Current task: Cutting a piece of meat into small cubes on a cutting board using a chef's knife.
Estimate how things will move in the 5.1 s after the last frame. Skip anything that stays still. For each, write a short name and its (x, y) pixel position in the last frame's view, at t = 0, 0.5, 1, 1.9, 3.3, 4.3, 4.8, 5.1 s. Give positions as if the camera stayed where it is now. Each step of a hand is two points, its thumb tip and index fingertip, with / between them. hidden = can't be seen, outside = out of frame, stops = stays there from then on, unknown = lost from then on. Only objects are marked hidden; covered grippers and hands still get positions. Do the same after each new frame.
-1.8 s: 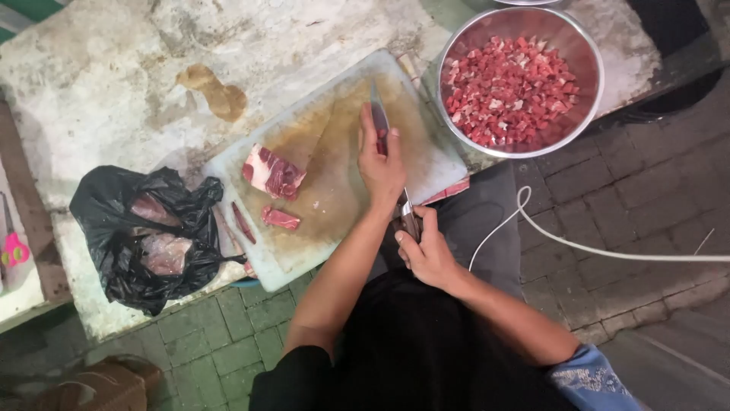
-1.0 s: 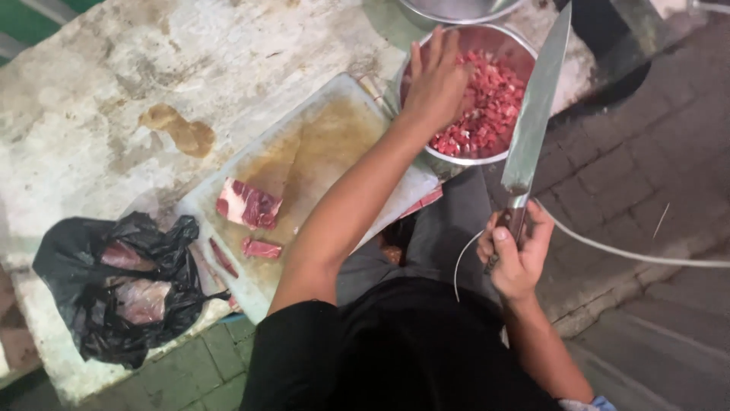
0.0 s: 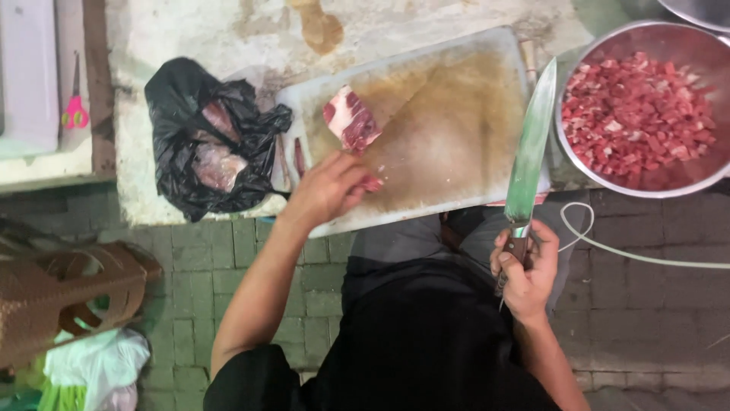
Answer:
chef's knife: (528, 174) (534, 184) (509, 179) (496, 168) (464, 121) (502, 188) (478, 141) (496, 176)
small strip of red meat: (365, 183) (469, 144) (477, 143) (475, 144) (471, 150) (471, 146) stops
left hand: (366, 189)/(370, 175) (451, 145)/(474, 116) (464, 150)/(472, 147) (463, 148)/(473, 146) (458, 155)/(467, 153) (465, 147)/(470, 147) stops
right hand: (504, 251)/(531, 222) (512, 257)/(541, 228) (518, 243)/(526, 199) (521, 231)/(516, 190) (487, 186)/(481, 144) (533, 256)/(525, 213) (504, 204)/(499, 162) (520, 238)/(512, 196)

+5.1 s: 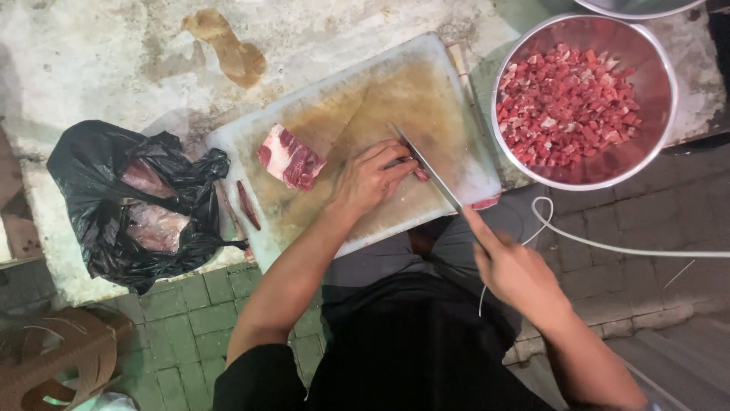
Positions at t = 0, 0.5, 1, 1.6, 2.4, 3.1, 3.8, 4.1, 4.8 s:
chef's knife: (446, 192) (448, 197) (398, 134) (433, 182) (435, 185) (415, 157) (404, 142) (436, 185) (433, 180)
right hand: (479, 253)/(465, 210) (483, 258)/(467, 215) (431, 191)/(417, 150) (470, 242)/(457, 206) (466, 235)/(449, 199) (452, 214)/(434, 175) (440, 206)/(425, 164) (471, 245)/(457, 207) (466, 239)/(450, 201)

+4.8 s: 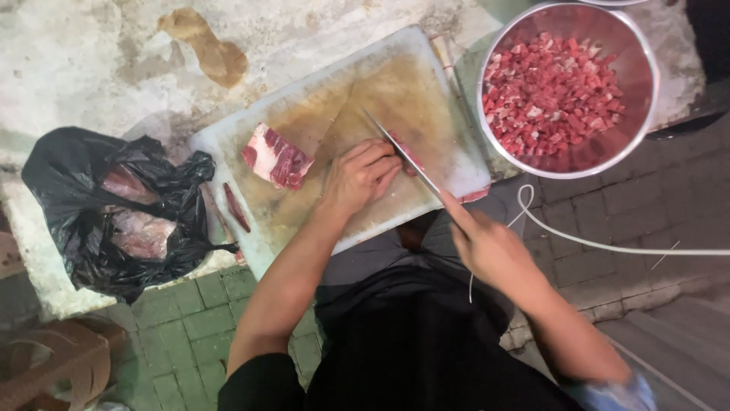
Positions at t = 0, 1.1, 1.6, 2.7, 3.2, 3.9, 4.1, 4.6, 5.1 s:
chef's knife: (421, 174) (390, 138) (439, 200) (386, 134) (452, 192) (474, 182) (464, 192) (433, 197) (427, 204)
small strip of red meat: (405, 156) (401, 148) (405, 153) (398, 148) (411, 163) (415, 170) (404, 169) (392, 178) (378, 182)
left hand: (398, 164)/(399, 165) (398, 164)/(397, 167) (399, 162)/(399, 164) (399, 164)/(397, 167) (401, 166)/(401, 165) (418, 176)/(418, 157) (416, 180)/(398, 163) (402, 189)/(395, 172) (378, 193)/(376, 192)
right hand: (457, 231)/(440, 194) (431, 199)/(412, 158) (468, 252)/(454, 216) (426, 199)/(406, 154) (486, 257)/(479, 217) (493, 244)/(497, 207) (483, 248)/(484, 209) (461, 257)/(452, 220) (453, 260)/(442, 225)

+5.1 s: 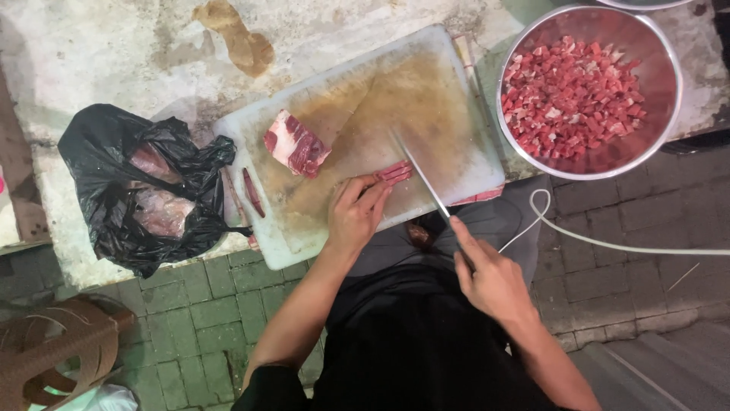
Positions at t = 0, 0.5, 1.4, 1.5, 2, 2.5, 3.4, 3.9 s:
chef's knife: (437, 200) (434, 196) (421, 190) (417, 184) (403, 167) (395, 151) (437, 179) (426, 166)
left hand: (390, 186)/(387, 184) (399, 182)/(399, 177) (403, 177)/(404, 175) (403, 177)/(403, 176) (401, 172)/(400, 174) (409, 182)/(406, 181) (419, 167)/(419, 164) (418, 163)/(417, 162)
right hand: (460, 257)/(451, 221) (460, 256)/(455, 219) (454, 254)/(445, 215) (448, 246)/(438, 209) (432, 223)/(420, 188) (425, 210)/(416, 178) (468, 241)/(457, 206) (458, 226)/(445, 192)

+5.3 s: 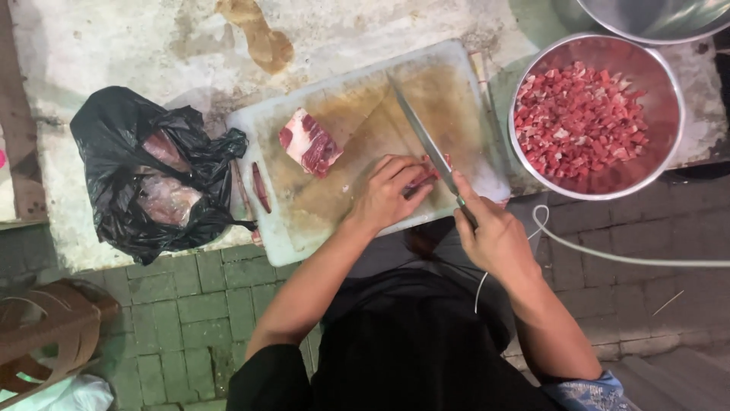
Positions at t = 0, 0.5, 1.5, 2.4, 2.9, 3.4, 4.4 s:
chef's knife: (437, 160) (441, 183) (423, 154) (434, 190) (416, 154) (426, 185) (407, 149)
left hand: (435, 180)/(424, 174) (427, 174)/(426, 173) (425, 178)/(423, 175) (423, 173)/(420, 173) (423, 180)/(422, 177) (418, 183)/(417, 179) (408, 189)/(407, 183)
right hand: (458, 215)/(453, 178) (470, 246)/(460, 208) (450, 216)/(443, 175) (460, 251)/(448, 214) (442, 214)/(436, 174) (451, 245)/(444, 205) (436, 210)/(429, 171)

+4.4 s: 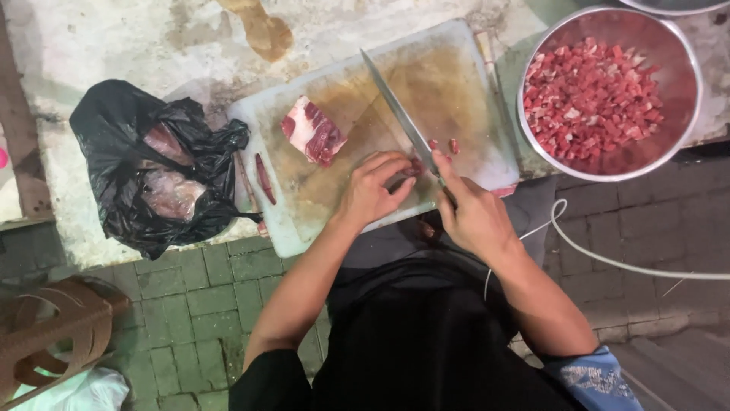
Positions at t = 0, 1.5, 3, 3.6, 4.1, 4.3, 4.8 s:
chef's knife: (413, 134) (421, 141) (434, 146) (482, 206) (472, 189) (445, 184) (467, 169)
small strip of red meat: (416, 167) (417, 162) (429, 162) (446, 151) (452, 151) (449, 146) (485, 79)
left hand: (415, 175)/(414, 168) (420, 173)/(416, 169) (413, 162)/(415, 160) (443, 178)/(448, 141) (456, 153)/(444, 120) (456, 133)/(443, 98) (506, 62)/(495, 25)
right hand: (443, 196)/(436, 155) (453, 205)/(445, 162) (464, 206)/(483, 183) (516, 254)/(533, 247) (487, 240)/(492, 218) (444, 231)/(453, 210) (450, 251)/(470, 225)

